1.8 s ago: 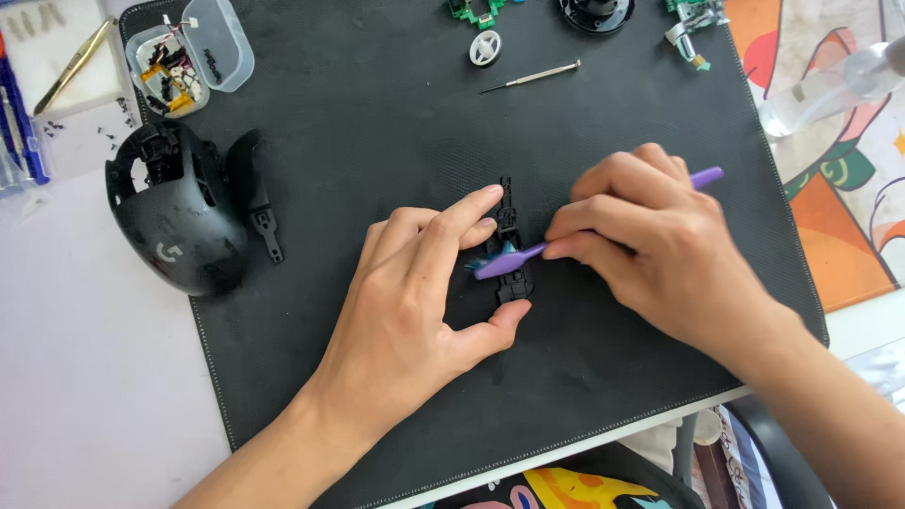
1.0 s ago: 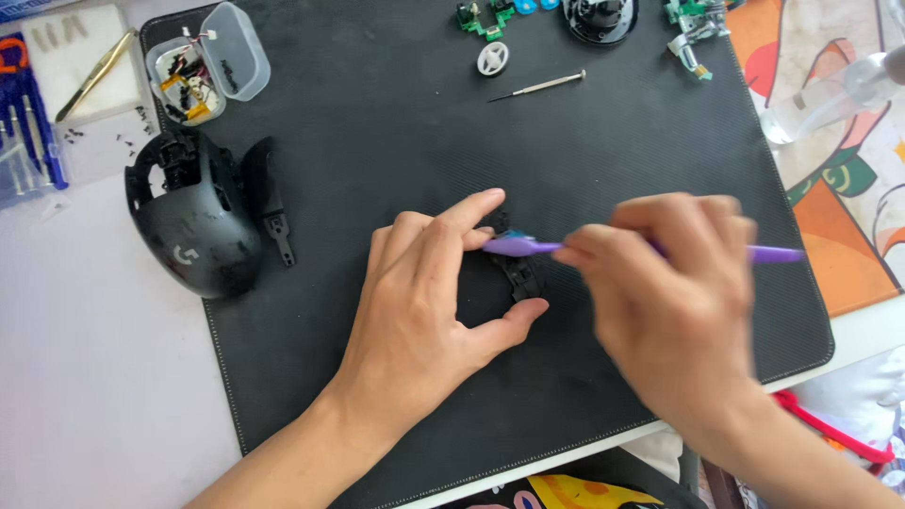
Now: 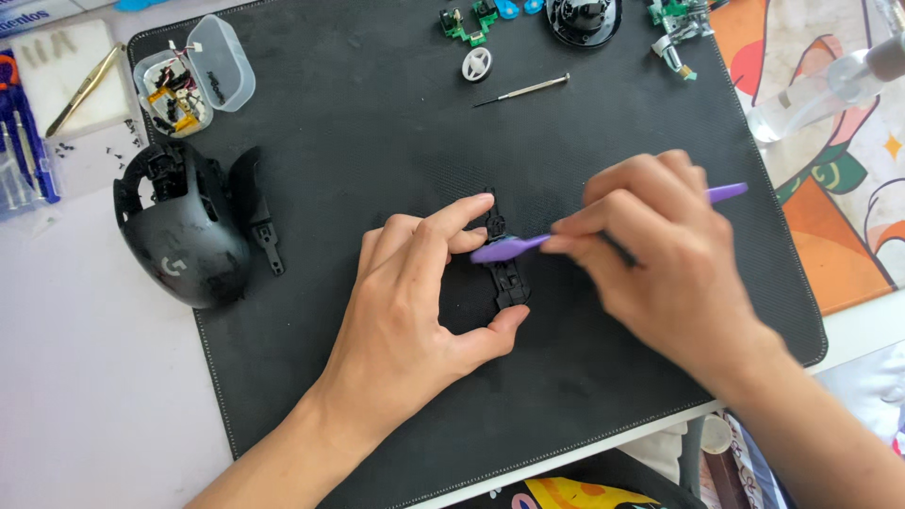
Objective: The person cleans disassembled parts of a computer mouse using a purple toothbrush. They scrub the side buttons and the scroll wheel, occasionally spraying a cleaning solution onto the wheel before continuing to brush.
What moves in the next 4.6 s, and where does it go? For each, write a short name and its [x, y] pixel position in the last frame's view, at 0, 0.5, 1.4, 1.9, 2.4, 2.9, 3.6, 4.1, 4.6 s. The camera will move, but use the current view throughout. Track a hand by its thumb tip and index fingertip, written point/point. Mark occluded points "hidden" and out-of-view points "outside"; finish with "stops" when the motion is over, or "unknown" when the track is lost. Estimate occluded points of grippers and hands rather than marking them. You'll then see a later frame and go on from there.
purple toothbrush: [608, 223] [635, 190] [602, 242] [609, 251] [637, 196] [655, 216] [647, 303] [655, 300] [659, 280]
black plastic mouse button piece: [502, 256] [495, 278] [496, 279] [494, 277] [499, 275] [502, 276] [499, 276] [504, 275] [513, 271]
left hand: [517, 313]/[486, 203] [495, 346]/[490, 206] [521, 339]/[489, 215] [535, 324]/[486, 216] [485, 340]/[494, 216] [496, 340]/[493, 216] [543, 319]/[485, 220] [534, 330]/[497, 220] [541, 335]/[515, 230]
right hand: [547, 226]/[572, 234] [579, 200]/[592, 202] [549, 264]/[553, 263] [557, 260]/[553, 273] [593, 223]/[587, 231] [581, 235]/[584, 258] [576, 286]/[581, 301] [591, 314]/[602, 310] [594, 290]/[609, 291]

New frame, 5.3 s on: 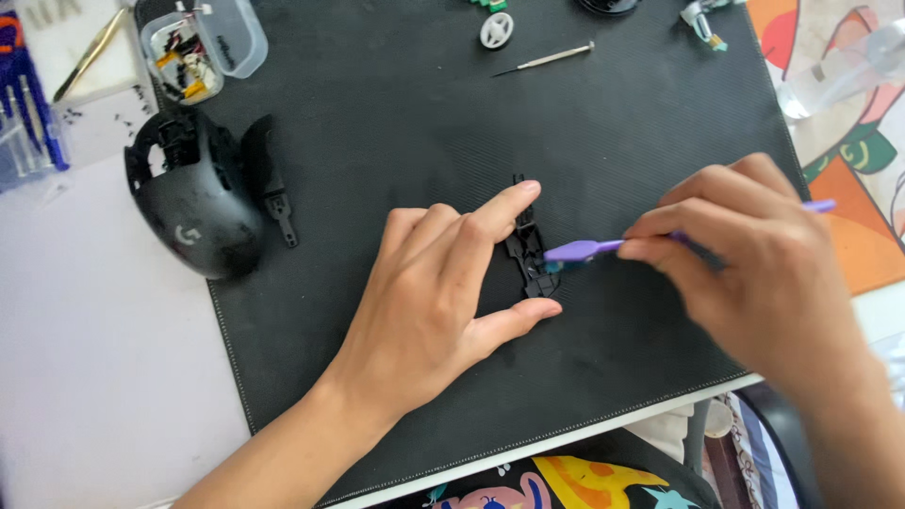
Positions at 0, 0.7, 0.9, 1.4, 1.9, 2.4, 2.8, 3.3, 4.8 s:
purple toothbrush: [686, 233] [643, 223] [633, 239] [662, 248] [664, 241] [659, 221] [660, 244] [669, 234] [657, 212]
right hand: [619, 240]/[633, 243] [598, 217]/[599, 232] [584, 245]/[582, 251] [603, 254]/[601, 264] [609, 245]/[611, 267] [602, 226]/[602, 236] [599, 260]/[606, 280] [609, 241]/[603, 268] [599, 214]/[590, 230]

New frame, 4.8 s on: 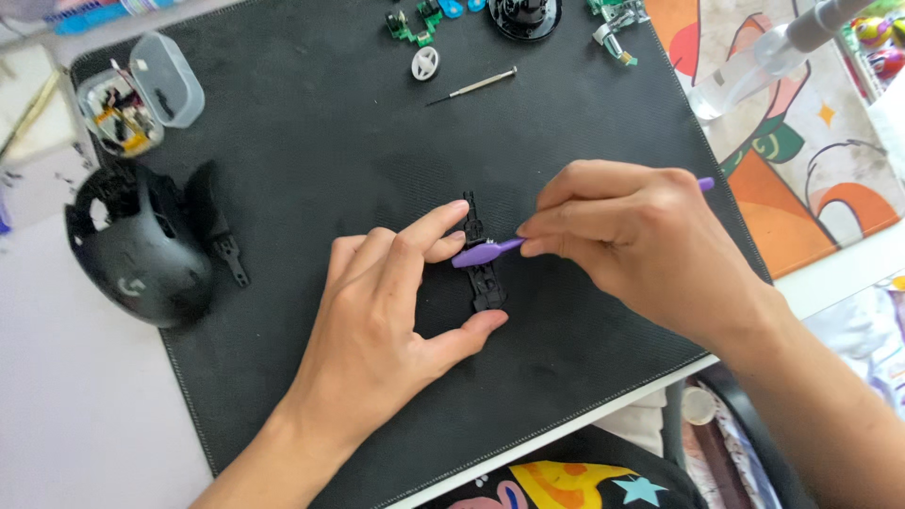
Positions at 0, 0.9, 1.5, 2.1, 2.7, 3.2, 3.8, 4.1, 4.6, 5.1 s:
purple toothbrush: [583, 222] [557, 206] [558, 206] [625, 251] [632, 249] [618, 244] [618, 241] [637, 237] [620, 264] [602, 261]
left hand: [499, 318]/[459, 210] [479, 324]/[467, 213] [475, 323]/[467, 215] [517, 318]/[453, 208] [493, 330]/[448, 216] [488, 333]/[453, 221] [487, 331]/[454, 222] [486, 333]/[452, 221] [508, 325]/[462, 225] [507, 328]/[460, 225]
right hand: [531, 228]/[526, 244] [518, 235]/[515, 236] [514, 234]/[513, 232] [569, 259]/[574, 238] [580, 248]/[589, 259] [555, 248]/[561, 253] [565, 246]/[570, 251] [567, 242]/[578, 245] [550, 265]/[555, 271] [553, 253]/[560, 257]

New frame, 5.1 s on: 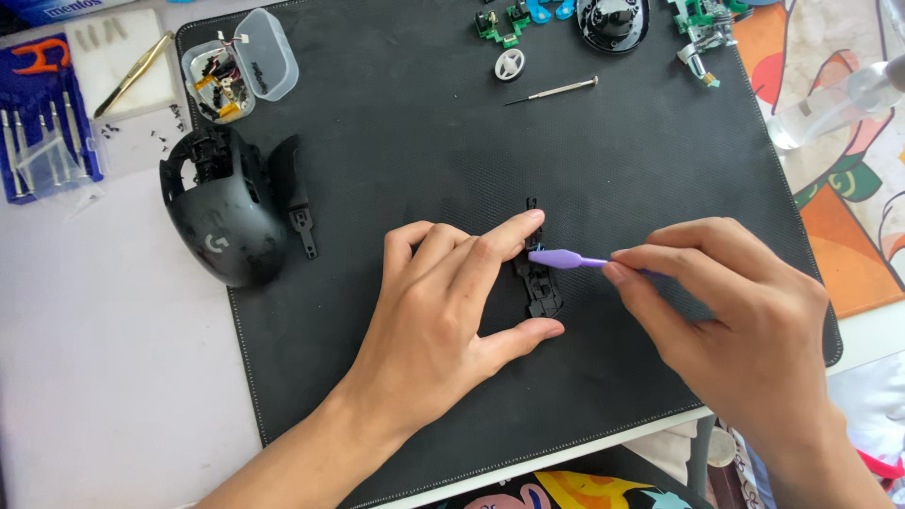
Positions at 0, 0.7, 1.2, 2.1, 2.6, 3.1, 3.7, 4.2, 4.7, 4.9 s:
purple toothbrush: [670, 273] [681, 261] [657, 305] [639, 307] [669, 315] [688, 340] [674, 310] [670, 272] [676, 259] [635, 264]
left hand: [561, 328]/[535, 219] [560, 330]/[535, 218] [589, 317]/[527, 209] [581, 306]/[531, 216] [583, 313]/[533, 216] [581, 313]/[531, 226] [563, 323]/[537, 225] [554, 327]/[536, 218] stops
right hand: [619, 259]/[625, 264] [624, 254]/[631, 259] [622, 311]/[616, 300] [605, 307]/[580, 296] [637, 309]/[618, 308] [646, 342]/[645, 352] [648, 309]/[627, 317] [638, 276]/[622, 285] [645, 260]/[636, 265] [606, 269]/[579, 272]

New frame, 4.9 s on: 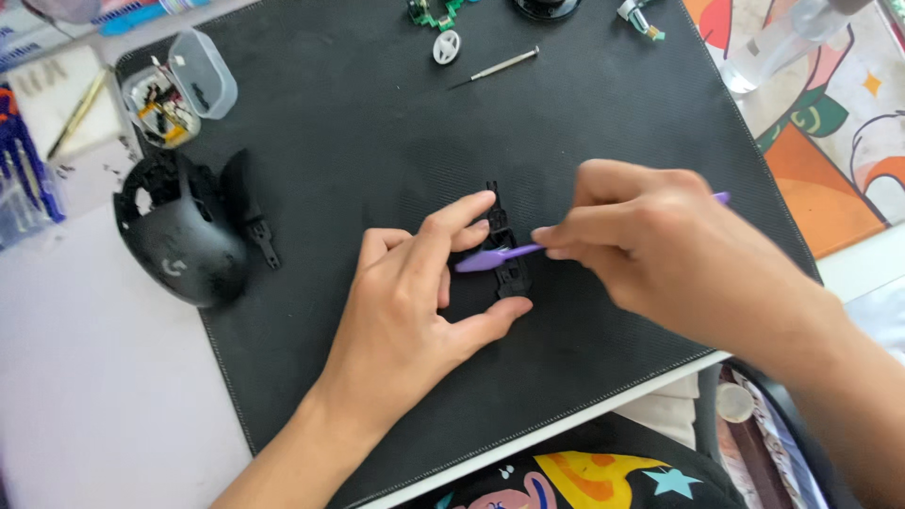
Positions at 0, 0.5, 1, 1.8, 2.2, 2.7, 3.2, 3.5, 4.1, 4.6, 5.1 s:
purple toothbrush: [594, 232] [588, 217] [659, 228] [635, 224] [639, 236] [637, 237] [618, 250] [648, 233] [670, 204] [672, 204] [627, 248]
black plastic mouse button piece: [505, 246] [508, 248] [511, 276] [518, 274] [520, 273] [520, 272] [522, 274] [520, 277] [507, 254] [505, 257] [489, 257]
left hand: [525, 310]/[487, 204] [527, 311]/[490, 204] [525, 330]/[511, 225] [532, 315]/[516, 253] [533, 318]/[513, 254] [533, 318]/[515, 264] [537, 317]/[519, 263] [536, 321]/[516, 262] [491, 296]/[503, 259] [480, 271]/[490, 253] [470, 260]/[472, 256]
right hand: [565, 240]/[540, 247] [569, 218]/[541, 233] [626, 241]/[614, 232] [597, 229]/[587, 229] [604, 239]/[598, 244] [601, 247]/[591, 254] [579, 253]/[575, 260] [610, 235]/[609, 241] [651, 200]/[643, 201] [656, 205]/[650, 201] [607, 254]/[587, 236]

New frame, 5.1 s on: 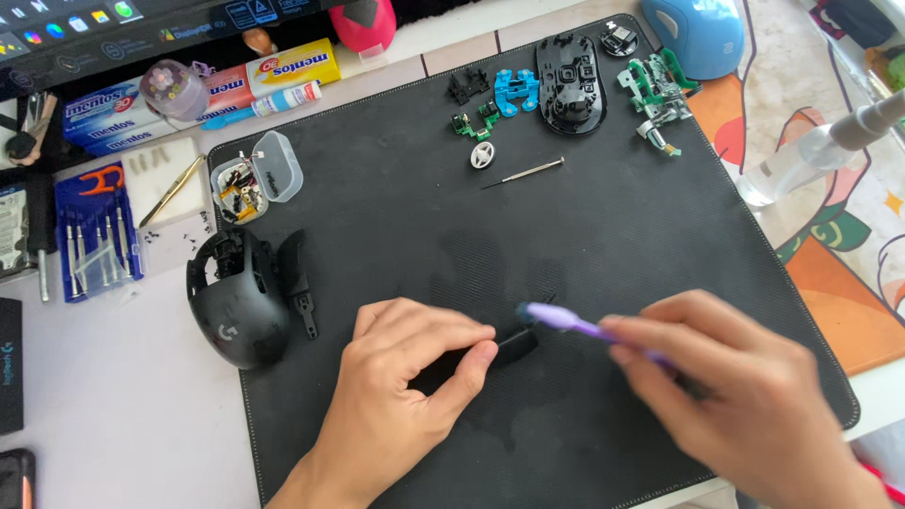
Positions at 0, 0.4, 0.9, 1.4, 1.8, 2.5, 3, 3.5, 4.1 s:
purple toothbrush: [643, 349] [645, 334] [666, 323] [672, 309] [645, 290] [596, 277] [596, 265] [595, 287] [626, 247]
black plastic mouse button piece: [509, 346] [507, 339] [517, 353] [526, 357] stops
left hand: [491, 348]/[493, 344] [479, 343]/[486, 338] [517, 418]/[525, 328] [581, 413]/[504, 340] [582, 407]/[508, 339] [575, 399]/[514, 332] [576, 398]/[513, 332] [578, 402]/[516, 331] [578, 406]/[513, 335]
right hand: [624, 352]/[604, 333] [621, 331]/[600, 316] [652, 331]/[633, 315] [646, 318]/[613, 325] [635, 293]/[587, 305] [601, 283]/[554, 311] [616, 268]/[561, 309] [630, 297]/[562, 325] [658, 251]/[581, 289]

